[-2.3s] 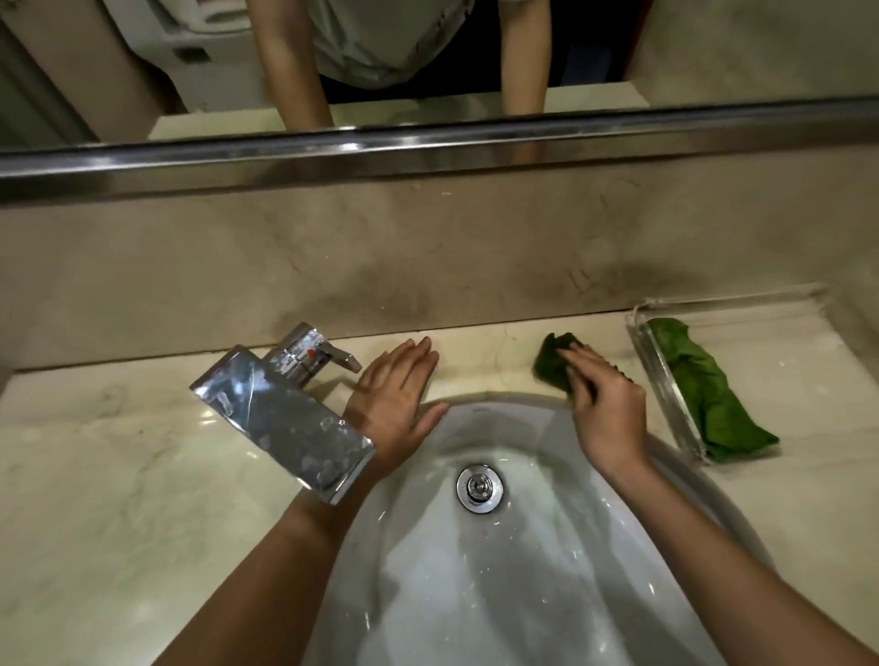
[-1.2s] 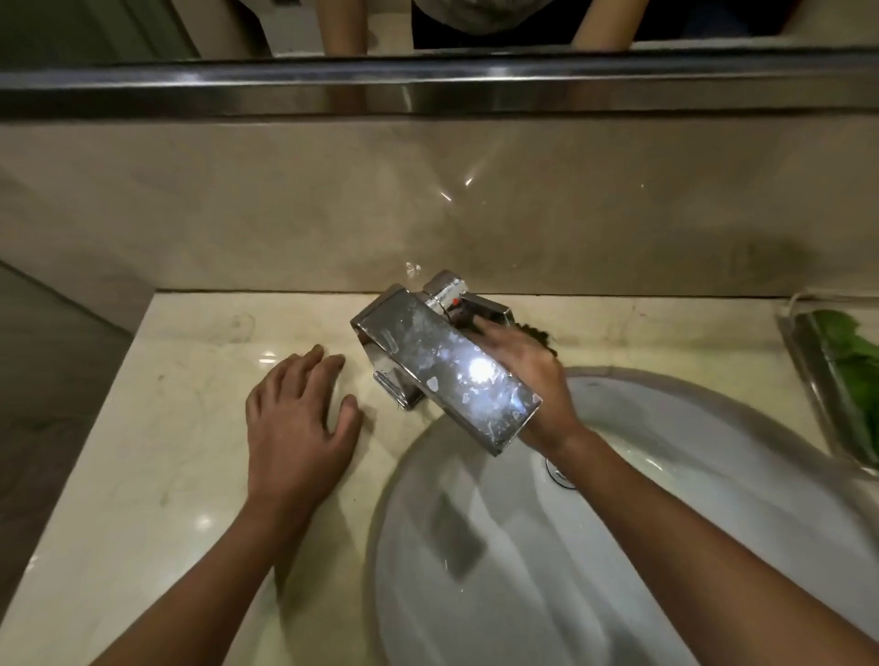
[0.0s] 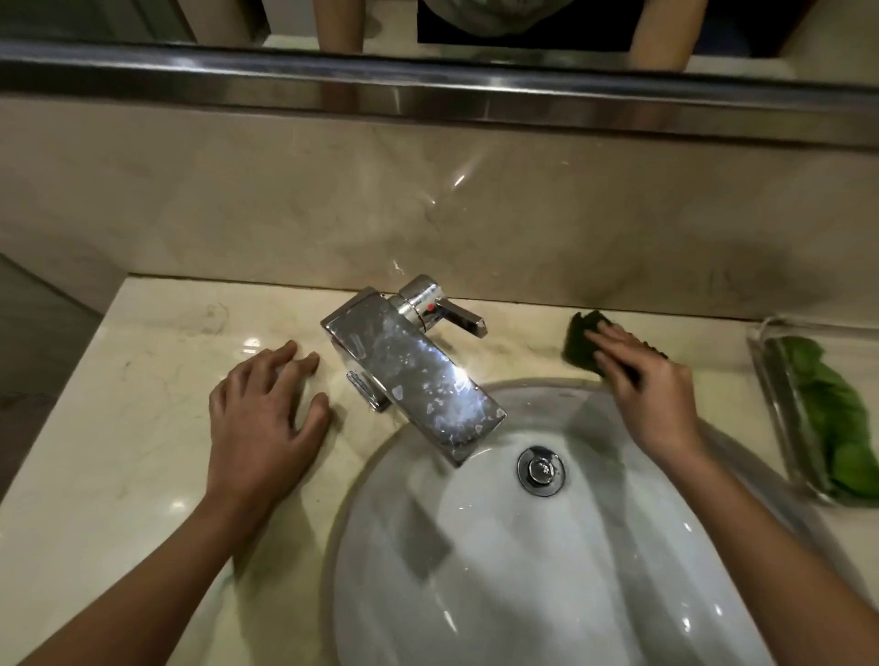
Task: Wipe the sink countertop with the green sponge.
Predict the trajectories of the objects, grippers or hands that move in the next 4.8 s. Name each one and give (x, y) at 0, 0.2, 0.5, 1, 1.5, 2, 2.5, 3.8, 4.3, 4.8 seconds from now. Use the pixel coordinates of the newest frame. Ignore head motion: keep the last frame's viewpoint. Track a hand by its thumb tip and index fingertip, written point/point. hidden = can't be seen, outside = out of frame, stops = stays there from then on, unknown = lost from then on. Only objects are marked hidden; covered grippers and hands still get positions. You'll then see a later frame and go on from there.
dark green sponge: (602, 346) (601, 345) (587, 377) (317, 438) (281, 427) (361, 450) (364, 450) (331, 445) (358, 558) outside
left hand: (322, 395)/(313, 360) (324, 394)/(317, 361) (326, 396)/(318, 360) (209, 410)/(240, 374) (204, 407)/(233, 373) (280, 402)/(303, 361) (277, 408)/(301, 364) (252, 389)/(281, 374) (193, 511)/(237, 473) (470, 637)/(488, 567)
right hand: (596, 357)/(590, 330) (596, 354)/(589, 330) (591, 386)/(582, 358) (318, 450)/(307, 415) (276, 451)/(255, 422) (358, 472)/(349, 435) (361, 475)/(351, 438) (327, 466)/(312, 437) (355, 574)/(331, 541) outside/(627, 648)

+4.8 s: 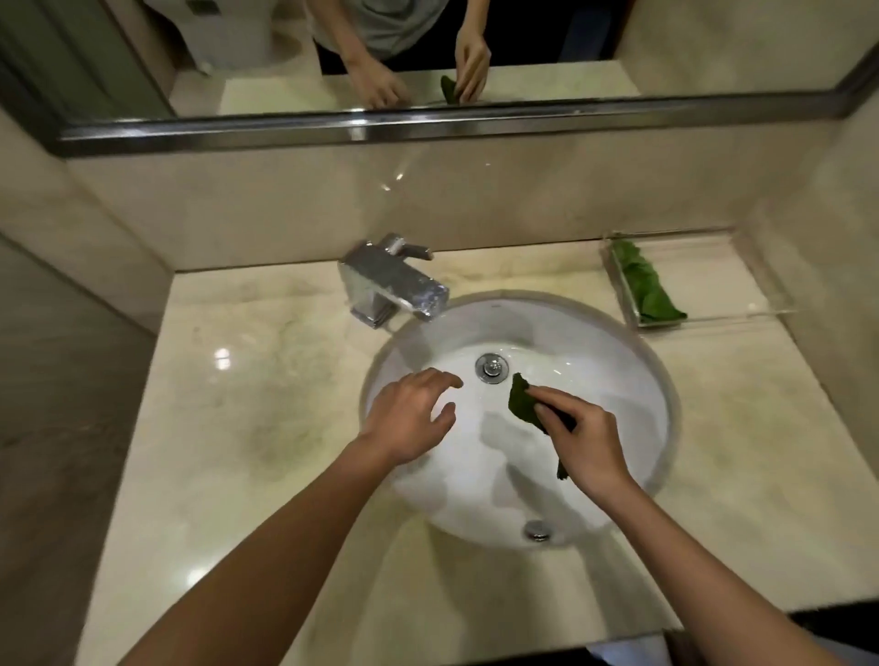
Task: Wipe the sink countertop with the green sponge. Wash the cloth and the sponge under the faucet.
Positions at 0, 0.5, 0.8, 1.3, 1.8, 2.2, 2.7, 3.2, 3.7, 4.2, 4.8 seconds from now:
dark green sponge: (537, 411) (701, 251) (671, 270) (684, 277) stops
light green cloth: (644, 284) (644, 284) (644, 284) (633, 279) (625, 263) (498, 348) (482, 343) (465, 353) (453, 356) (436, 361) (453, 362)
left hand: (450, 404)/(457, 384) (553, 300)/(548, 287) (551, 286)/(552, 275) (537, 300)/(538, 287) (505, 322)/(502, 312) (394, 387)/(397, 365) (408, 261)/(414, 233) (438, 258)/(439, 248) (399, 218)/(398, 214) (385, 353)/(385, 324) (438, 324)/(431, 327)
right hand: (542, 409)/(527, 390) (720, 246)/(711, 230) (697, 265)/(684, 255) (632, 284)/(634, 251) (627, 260)/(620, 235) (500, 342)/(486, 316) (482, 344)/(462, 323) (463, 347)/(435, 326) (454, 351)/(435, 330) (432, 344)/(428, 333) (460, 330)/(454, 334)

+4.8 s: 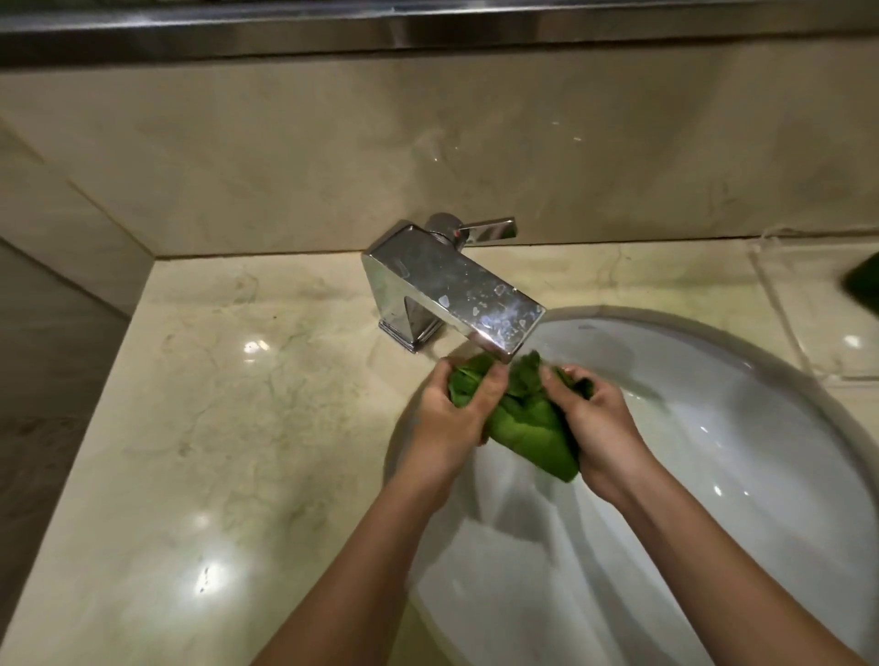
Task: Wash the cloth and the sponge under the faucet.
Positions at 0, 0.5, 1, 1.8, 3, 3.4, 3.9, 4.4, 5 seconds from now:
light green cloth: (525, 415) (514, 396) (518, 428) (501, 405) (503, 414) (485, 411) (498, 396) (499, 439) (483, 430)
left hand: (512, 361)/(496, 361) (484, 344)/(518, 388) (501, 410)/(474, 370) (462, 368)/(501, 374) (466, 391)/(494, 374) (478, 370)/(500, 379) (478, 381)/(506, 373) (493, 378)/(528, 398) (471, 377)/(494, 392)
right hand: (539, 367)/(527, 371) (513, 336)/(522, 376) (516, 405)/(507, 392) (477, 399)/(484, 408) (527, 373)/(522, 381) (502, 349)/(498, 381) (504, 384)/(499, 376) (491, 373)/(507, 398) (485, 373)/(501, 426)

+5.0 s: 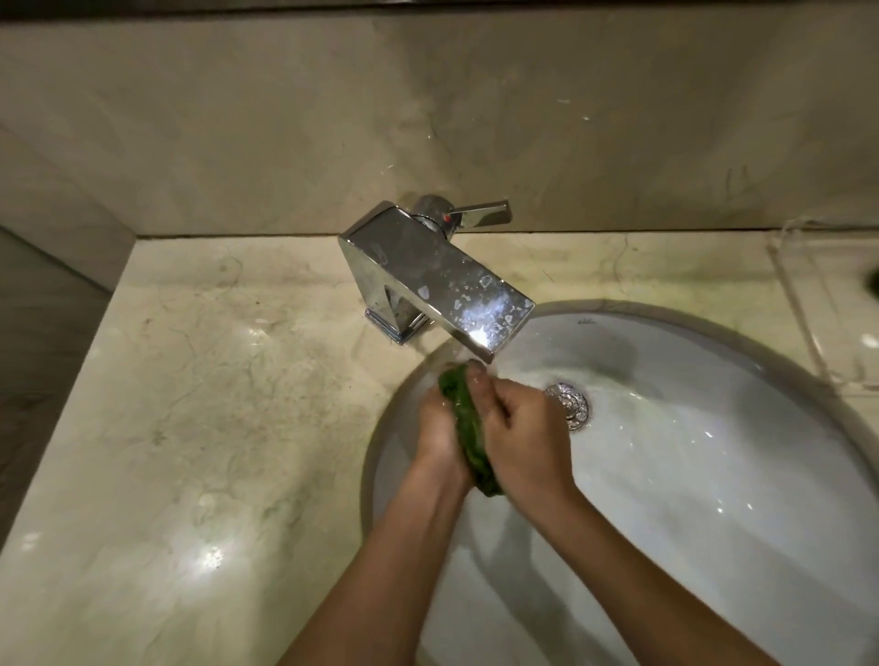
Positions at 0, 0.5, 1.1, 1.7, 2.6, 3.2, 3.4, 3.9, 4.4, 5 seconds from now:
light green cloth: (470, 428) (489, 407) (489, 422) (515, 434) (494, 430) (515, 417) (490, 421) (501, 428) (502, 411) (514, 426)
left hand: (460, 371)/(481, 389) (446, 369)/(496, 375) (461, 365)/(495, 383) (491, 385)/(517, 391) (474, 368)/(491, 392) (498, 412)/(496, 403) (456, 361)/(468, 370) (486, 375)/(512, 387) (476, 395)/(496, 381) (486, 384)/(523, 396)
right hand: (472, 369)/(487, 425) (510, 384)/(484, 388) (479, 352)/(486, 392) (502, 331)/(500, 385) (499, 346)/(497, 389) (518, 379)/(529, 368) (501, 381)/(500, 382) (508, 331)/(493, 367) (507, 381)/(509, 357) (518, 339)/(520, 381)

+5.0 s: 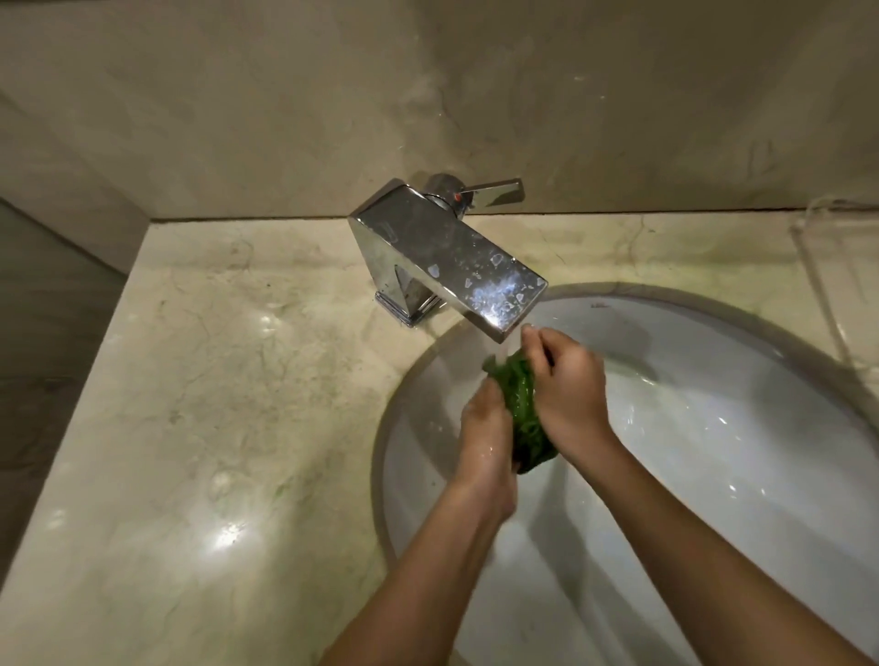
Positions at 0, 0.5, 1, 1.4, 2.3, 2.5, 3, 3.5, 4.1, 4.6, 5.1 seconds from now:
light green cloth: (523, 409) (504, 399) (506, 401) (520, 416) (569, 414) (559, 409) (587, 439) (586, 455) (577, 420) (544, 419) (571, 441)
left hand: (495, 367)/(532, 379) (482, 349)/(492, 345) (483, 347)/(490, 343) (507, 376)/(512, 359) (597, 412)/(590, 410) (590, 431)/(562, 385) (545, 438)/(564, 412) (528, 414)/(549, 399) (608, 450)/(581, 453) (605, 472)/(571, 406) (548, 455)/(561, 410)
right hand: (528, 321)/(529, 364) (549, 312)/(526, 314) (558, 168)/(505, 187) (509, 420)/(517, 358) (557, 465)/(569, 362) (552, 425)/(542, 390) (701, 440)/(598, 404) (569, 502)/(573, 488) (597, 399)/(604, 395) (558, 418)/(560, 407) (554, 473)/(554, 447)

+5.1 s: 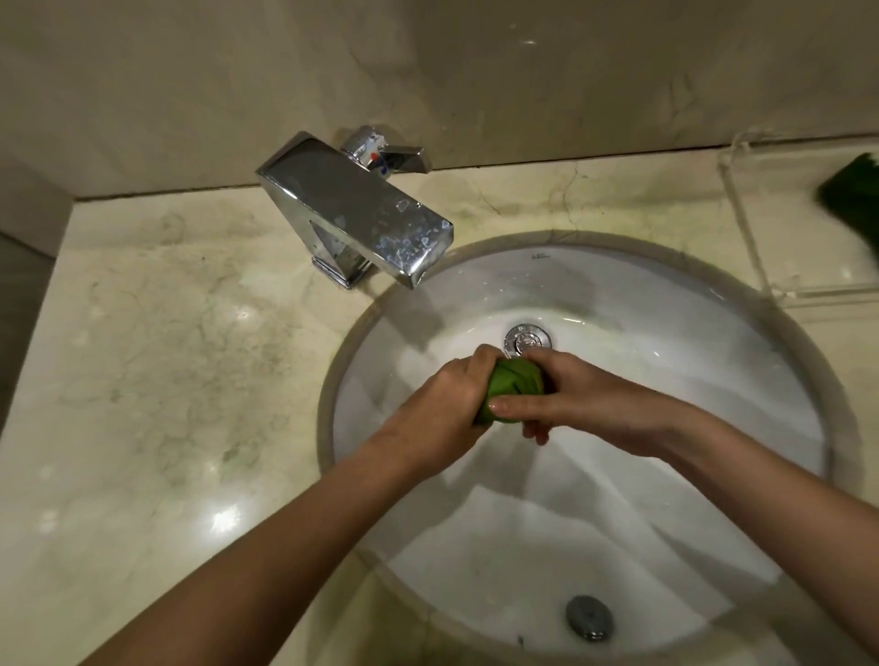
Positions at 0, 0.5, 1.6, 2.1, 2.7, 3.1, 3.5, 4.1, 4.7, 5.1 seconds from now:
light green cloth: (511, 387) (523, 419) (515, 399) (531, 397) (523, 401) (517, 399) (518, 396) (511, 371) (524, 373) (577, 385)
left hand: (492, 403)/(502, 359) (503, 391)/(512, 380) (500, 424)/(495, 420) (494, 358)/(509, 353) (507, 378)/(508, 385) (502, 417)/(495, 413) (503, 413)/(497, 411) (498, 382)/(490, 367) (480, 350)/(481, 346) (541, 385)/(501, 382)
right hand: (489, 416)/(496, 394) (526, 388)/(507, 434) (518, 405)/(535, 395) (507, 432)/(506, 446) (511, 417)/(530, 415) (526, 390)/(531, 396) (527, 384)/(535, 390) (517, 392)/(510, 363) (538, 353)/(526, 334) (571, 331)/(552, 344)

